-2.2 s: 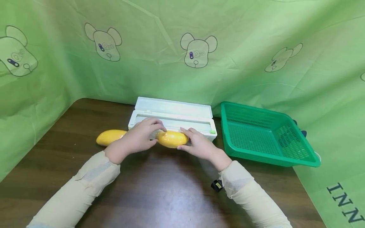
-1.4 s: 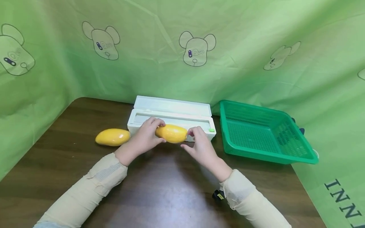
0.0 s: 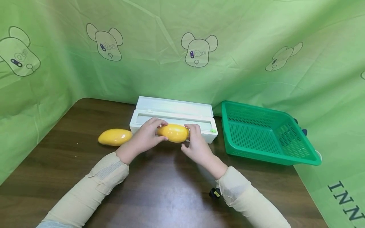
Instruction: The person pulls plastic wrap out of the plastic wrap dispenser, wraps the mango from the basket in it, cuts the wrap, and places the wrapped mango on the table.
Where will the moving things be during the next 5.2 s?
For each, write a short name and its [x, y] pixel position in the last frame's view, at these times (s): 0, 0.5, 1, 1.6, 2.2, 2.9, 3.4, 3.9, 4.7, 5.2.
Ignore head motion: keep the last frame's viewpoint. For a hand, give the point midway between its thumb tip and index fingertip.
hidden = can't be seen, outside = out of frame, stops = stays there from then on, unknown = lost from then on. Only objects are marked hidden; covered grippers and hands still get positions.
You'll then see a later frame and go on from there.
yellow mango: [174, 133] [173, 135] [174, 135] [173, 138] [173, 140] stops
clear plastic wrap sheet: [174, 129] [174, 131] [174, 131] [173, 134] [173, 135] [173, 138] stops
left hand: [171, 133] [170, 136] [168, 138] [168, 141] [167, 143] [166, 146] [167, 145] stops
right hand: [188, 136] [183, 137] [184, 139] [183, 141] [181, 143] [181, 146] [183, 148] [183, 148] [184, 146] [183, 145]

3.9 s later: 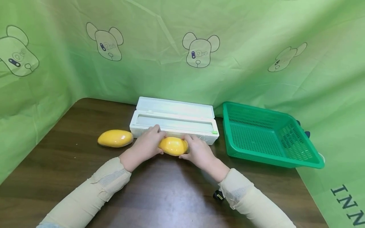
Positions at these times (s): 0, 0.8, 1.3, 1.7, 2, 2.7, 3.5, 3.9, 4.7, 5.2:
yellow mango: [173, 146] [174, 143] [173, 144] [173, 144] [173, 144] [173, 146] [172, 147] [173, 148] [173, 142] [176, 136]
right hand: [184, 149] [185, 147] [184, 146] [183, 146] [184, 146] [187, 151] [184, 151] [186, 152] [184, 143] [184, 137]

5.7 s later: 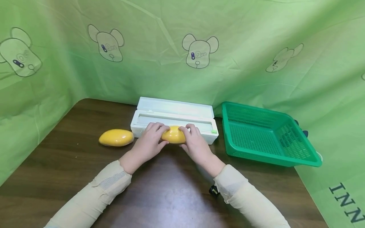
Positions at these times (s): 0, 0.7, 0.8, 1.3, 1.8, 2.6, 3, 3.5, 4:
yellow mango: [174, 134] [173, 135] [174, 136] [173, 139] [173, 141] [172, 144] [173, 145] stops
clear plastic wrap sheet: [174, 132] [173, 134] [174, 134] [174, 137] [174, 139] [173, 141] stops
left hand: [172, 137] [169, 138] [169, 138] [168, 141] [168, 144] [167, 147] stops
right hand: [184, 138] [186, 138] [186, 139] [186, 142] [185, 143] [183, 146] [184, 148] stops

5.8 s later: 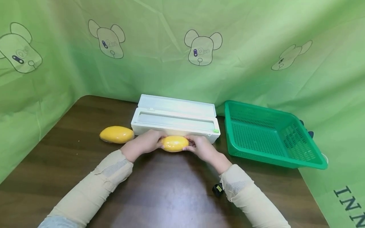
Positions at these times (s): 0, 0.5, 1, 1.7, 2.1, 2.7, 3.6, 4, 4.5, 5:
small green slide cutter: [216, 130] [216, 130] [216, 130] [216, 130] [217, 131] [214, 130] [171, 125] [149, 124] [140, 121] [137, 121]

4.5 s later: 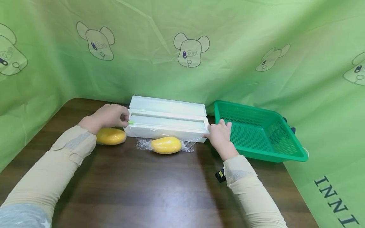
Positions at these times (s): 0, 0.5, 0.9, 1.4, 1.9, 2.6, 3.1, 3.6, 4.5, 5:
yellow mango: [167, 145] [167, 145] [168, 145] [167, 145] [167, 145] [169, 146] [169, 147] [171, 139] [183, 130] [180, 130]
clear plastic wrap sheet: [167, 144] [167, 144] [169, 144] [170, 144] [170, 144] [168, 146] [168, 148] [171, 141] [179, 130] [176, 132]
left hand: [128, 124] [137, 124] [163, 142] [165, 144] [166, 145] [166, 146] [164, 150] [169, 143] [176, 122] [168, 118]
right hand: [210, 135] [210, 136] [208, 133] [203, 141] [191, 138] [174, 147] [177, 152] [179, 145] [197, 118] [194, 119]

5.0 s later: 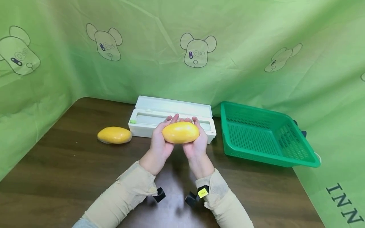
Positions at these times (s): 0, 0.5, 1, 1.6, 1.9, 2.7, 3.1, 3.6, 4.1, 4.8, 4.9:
yellow mango: [181, 132] [180, 134] [180, 134] [178, 134] [180, 134] [178, 135] [181, 137] [182, 143] [180, 145] stops
clear plastic wrap sheet: [181, 132] [180, 134] [180, 134] [178, 134] [180, 134] [178, 135] [181, 137] [182, 143] [180, 145] stops
left hand: [173, 119] [175, 118] [174, 118] [173, 119] [174, 116] [171, 118] [170, 119] [175, 126] [173, 126] [170, 124] [170, 125]
right hand: [199, 120] [195, 125] [195, 120] [192, 122] [195, 123] [192, 120] [199, 125] [198, 131] [197, 129] [180, 130] [180, 131]

